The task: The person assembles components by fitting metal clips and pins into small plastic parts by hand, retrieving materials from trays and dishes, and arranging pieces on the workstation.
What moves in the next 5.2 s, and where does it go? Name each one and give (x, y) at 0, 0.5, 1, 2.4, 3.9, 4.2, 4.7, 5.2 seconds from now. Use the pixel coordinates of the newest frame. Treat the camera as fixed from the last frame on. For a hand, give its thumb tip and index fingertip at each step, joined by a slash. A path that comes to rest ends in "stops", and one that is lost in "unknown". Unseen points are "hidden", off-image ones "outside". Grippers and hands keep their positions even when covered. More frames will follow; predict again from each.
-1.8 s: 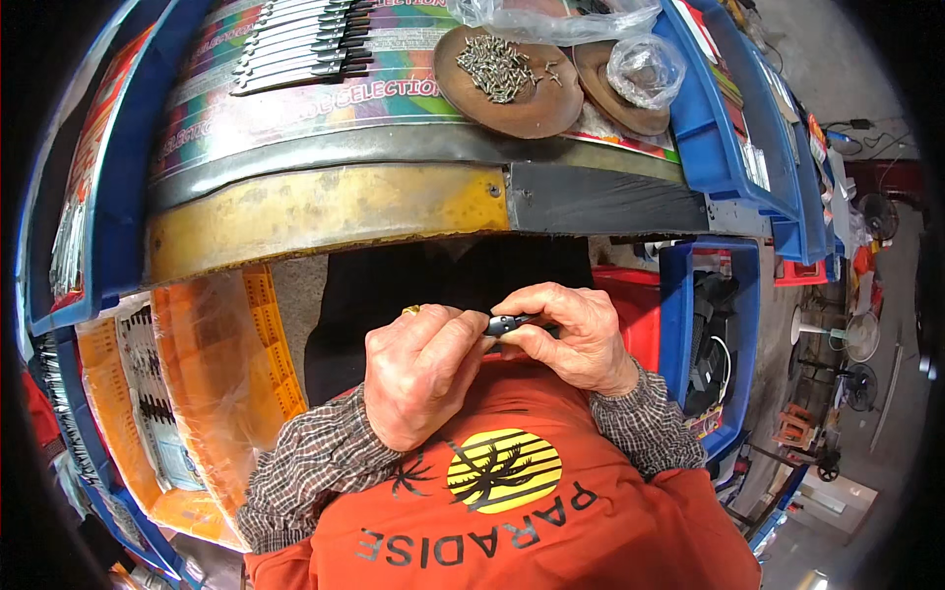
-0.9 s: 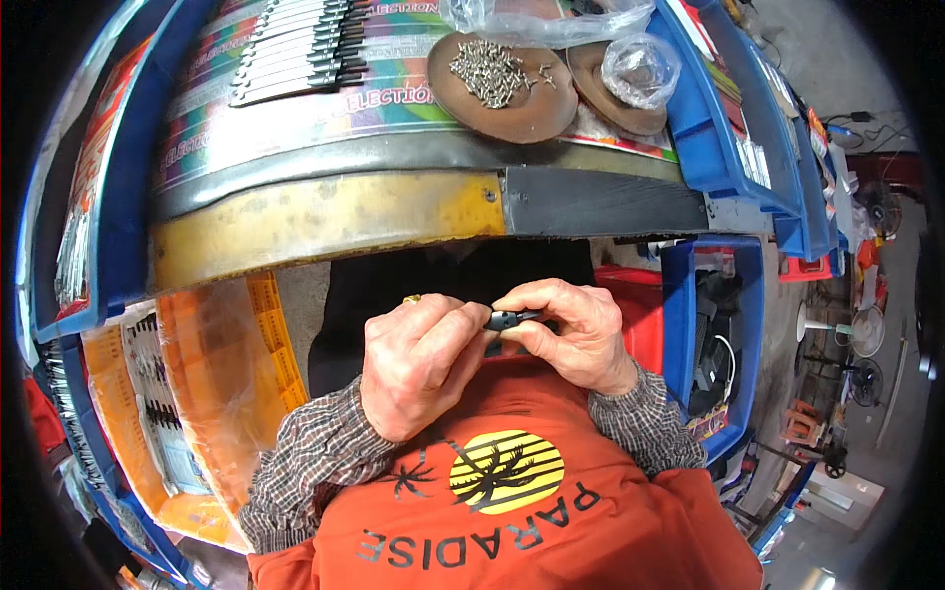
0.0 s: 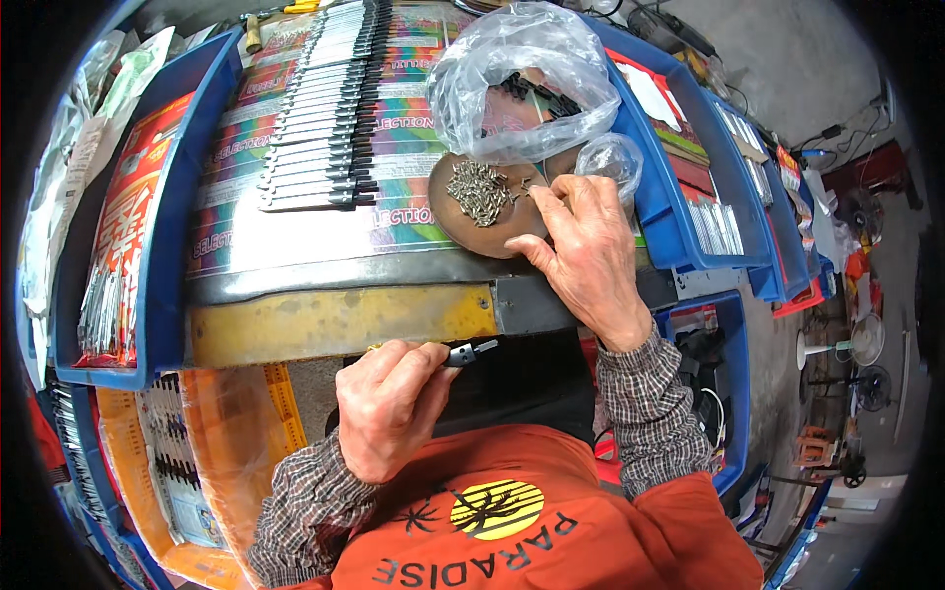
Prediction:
metal compass assembly with black plastic head: (459, 355) (462, 357) (467, 363) (476, 378) (461, 352) (461, 355) (471, 375) (473, 376)
small metal pin: hidden (520, 207) (515, 254) (480, 374) hidden hidden hidden hidden
small metal pin: hidden hidden hidden hidden (512, 231) (515, 255) (470, 371) (482, 371)
left hand: (440, 369)/(440, 357) (443, 372)/(443, 357) (447, 380)/(446, 364) (464, 390)/(464, 374) (439, 368)/(443, 355) (441, 371)/(441, 358) (454, 391)/(460, 371) (460, 396)/(459, 378)
right hand: (517, 241)/(540, 193) (509, 254)/(534, 207) (522, 259)/(528, 242) (491, 368)/(495, 361) (520, 260)/(525, 232) (522, 256)/(529, 249) (484, 374)/(482, 361) (491, 375)/(496, 361)

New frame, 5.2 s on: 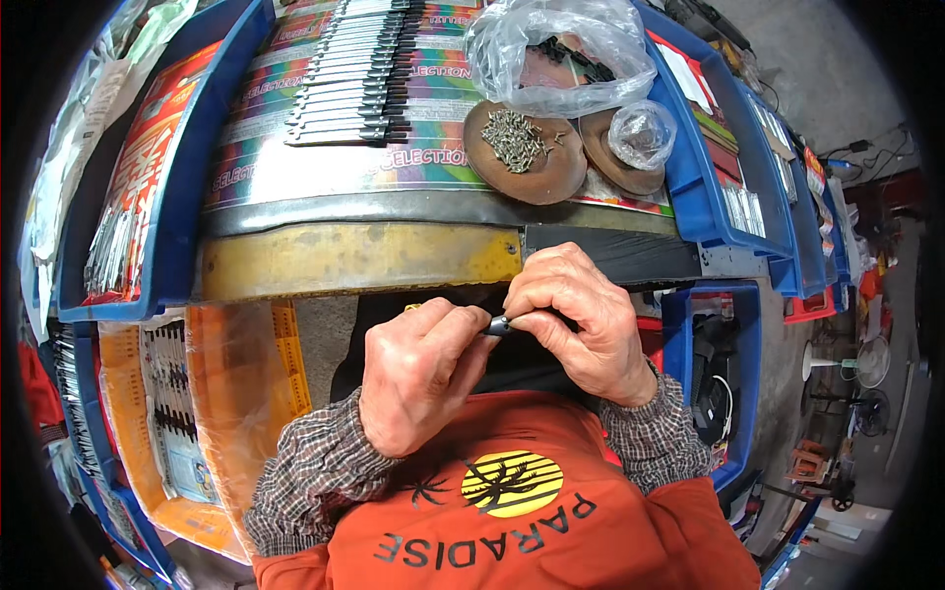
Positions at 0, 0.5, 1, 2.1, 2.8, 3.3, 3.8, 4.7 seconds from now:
metal compass assembly with black plastic head: (495, 324) (492, 322) (489, 326) (365, 59) (381, 19) (387, 19) hidden hidden
left hand: (478, 346)/(480, 325) (477, 340)/(480, 322) (470, 341)/(477, 322) (357, 70)/(348, 57) (364, 27)/(377, 17) (373, 22)/(386, 17) (379, 24)/(390, 18) (123, 189)/(123, 184)
right hand: (514, 325)/(521, 308) (518, 338)/(509, 310) (510, 344)/(505, 313) (526, 254)/(536, 236) (524, 274)/(525, 251) (521, 273)/(525, 253) (718, 355)/(747, 344) (674, 412)/(700, 367)

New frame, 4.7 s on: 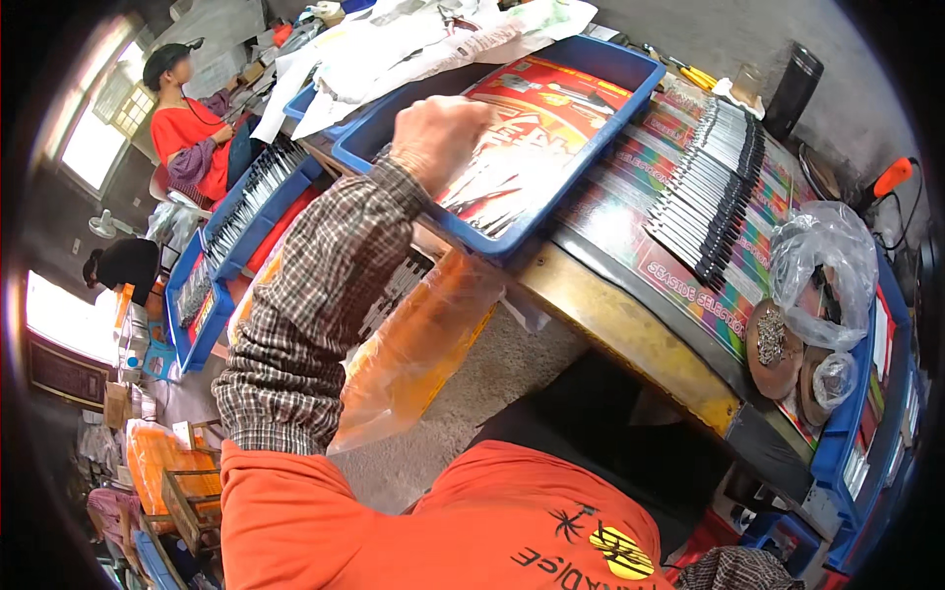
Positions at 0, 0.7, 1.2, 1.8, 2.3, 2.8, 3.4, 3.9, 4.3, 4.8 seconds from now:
silver metal compass leg: hidden hidden hidden hidden (559, 161) (613, 243) (651, 303) (662, 325) (711, 410) (698, 443)
second silver metal compass leg: hidden hidden hidden hidden hidden (864, 443) (864, 445) (869, 455) (806, 484) (709, 466)
left hand: (480, 129)/(480, 124) (432, 112)/(438, 112) (444, 117)/(438, 108) (437, 86)/(432, 85) (546, 164)/(549, 168) (589, 247)/(600, 244) (632, 304)/(642, 304) (645, 323)/(658, 321) (697, 419)/(705, 411) (699, 446)/(703, 440)
right hand: (738, 571)/(769, 553) (717, 581)/(751, 548) (743, 583)/(764, 546) (819, 550)/(802, 568) (865, 463)/(864, 466) (857, 468)/(861, 453) (852, 465)/(861, 463) (870, 468)/(872, 476) (792, 485)/(803, 493) (695, 469)/(728, 422)

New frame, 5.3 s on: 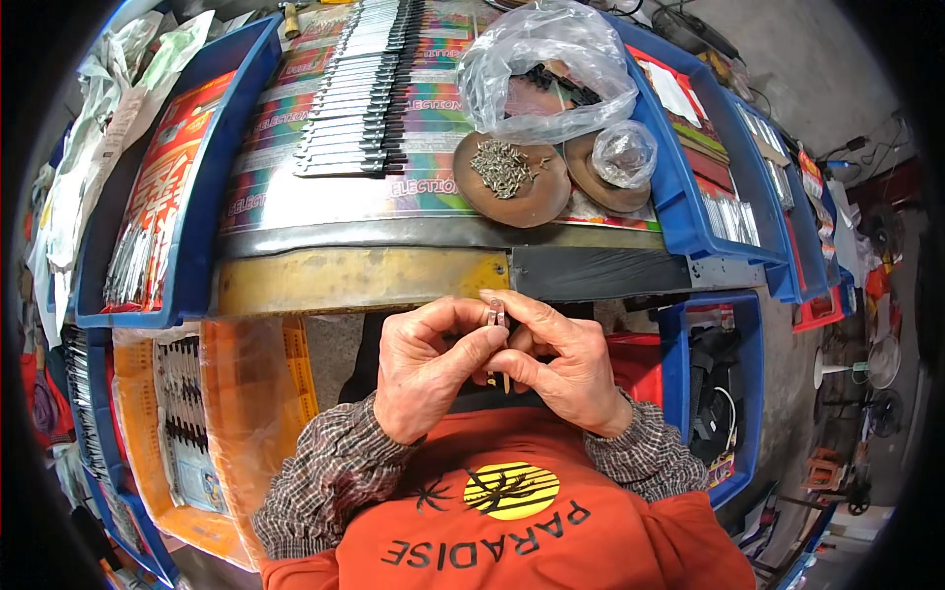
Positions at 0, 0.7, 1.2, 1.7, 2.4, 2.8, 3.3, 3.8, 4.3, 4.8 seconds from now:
silver metal compass leg: (492, 332) (496, 337) (495, 336) (492, 333) (507, 321) (487, 307) (453, 285) (461, 287) (462, 307) (494, 334)
second silver metal compass leg: (503, 342) (507, 340) (505, 338) (501, 335) (513, 325) (491, 311) (457, 290) (465, 291) (465, 311) (498, 339)
black plastic compass head: hidden hidden hidden hidden hidden hidden hidden (549, 90) (546, 213) (537, 314)
left hand: (494, 331)/(500, 321) (493, 335)/(504, 325) (496, 331)/(505, 322) (492, 327)/(503, 321) (516, 340)/(509, 319) (484, 319)/(484, 301) (447, 301)/(448, 281) (452, 303)/(454, 282) (453, 320)/(455, 301) (480, 349)/(488, 327)
right hand: (492, 362)/(489, 290) (497, 352)/(491, 288) (493, 352)/(489, 285) (490, 349)/(488, 284) (520, 320)/(516, 306) (531, 264)/(530, 252) (551, 90)/(555, 82) (560, 95)/(559, 88) (539, 223)/(541, 194) (537, 327)/(533, 298)

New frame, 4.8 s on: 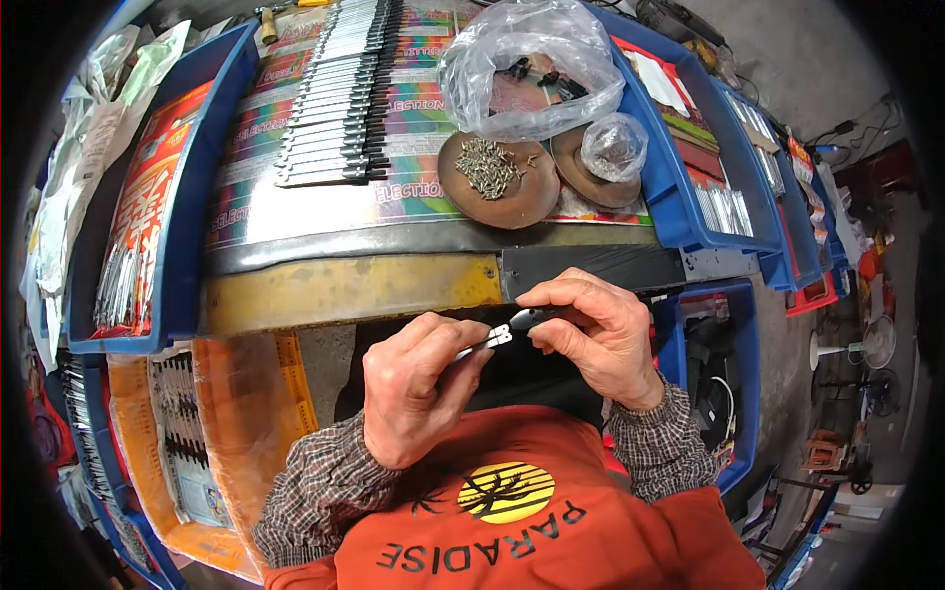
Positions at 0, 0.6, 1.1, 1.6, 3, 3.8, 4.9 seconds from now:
silver metal compass leg: (486, 339) (488, 352) (491, 368) (492, 374) (491, 401) hidden hidden
second silver metal compass leg: (490, 344) (492, 355) (495, 371) (495, 376) (493, 403) hidden hidden
black plastic compass head: (529, 317) (511, 339) (507, 359) (508, 366) (504, 397) (499, 402) (497, 394)
left hand: (473, 355)/(480, 333) (480, 362)/(485, 346) (477, 376)/(489, 361) (483, 380)/(490, 365) (483, 407)/(486, 397) (483, 411)/(480, 399) (482, 404)/(481, 391)
right hand: (530, 330)/(524, 301) (519, 341)/(507, 320) (512, 362)/(502, 346) (502, 379)/(500, 354) (507, 404)/(502, 386) (502, 408)/(494, 398) (499, 400)/(497, 383)

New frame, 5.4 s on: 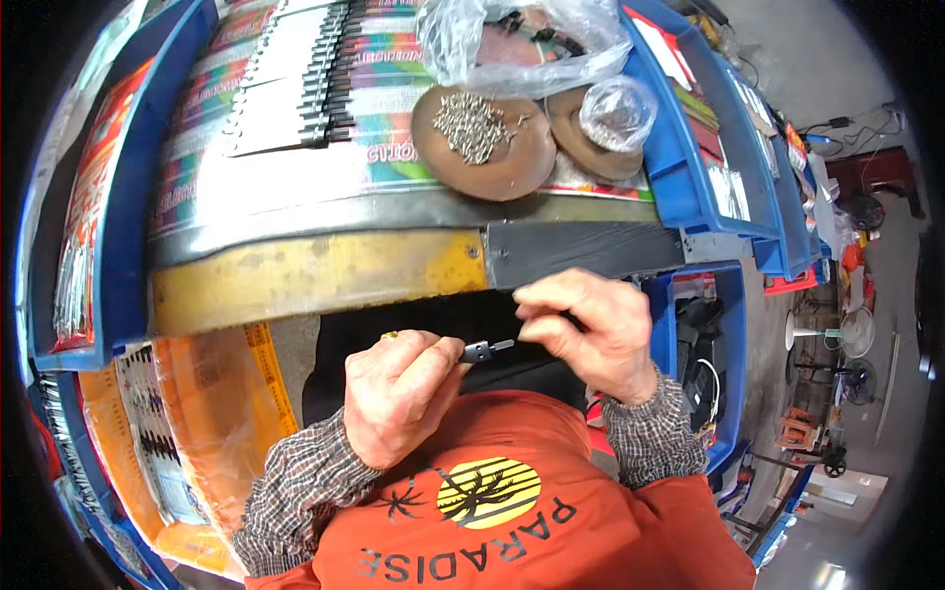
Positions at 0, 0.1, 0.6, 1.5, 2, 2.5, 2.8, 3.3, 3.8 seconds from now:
black plastic compass head: (478, 353) (473, 342) (434, 320) (445, 334) (460, 350) (464, 351) (459, 355) (455, 319) (433, 319)
small metal pin: hidden hidden (511, 132) (514, 197) (466, 341) (469, 345) hidden hidden hidden
left hand: (452, 366)/(457, 350) (445, 355)/(450, 340) (412, 339)/(408, 321) (422, 352)/(417, 335) (443, 367)/(442, 351) (441, 368)/(444, 348) (434, 367)/(445, 348) (427, 342)/(431, 319) (411, 341)/(410, 319)
right hand: (523, 325)/(525, 294) (547, 266)/(558, 237) (503, 193)/(527, 136) (524, 203)/(534, 187) (474, 344)/(485, 329) (479, 346)/(481, 331) (482, 371)/(474, 344) (514, 215)/(529, 176) (487, 205)/(515, 161)

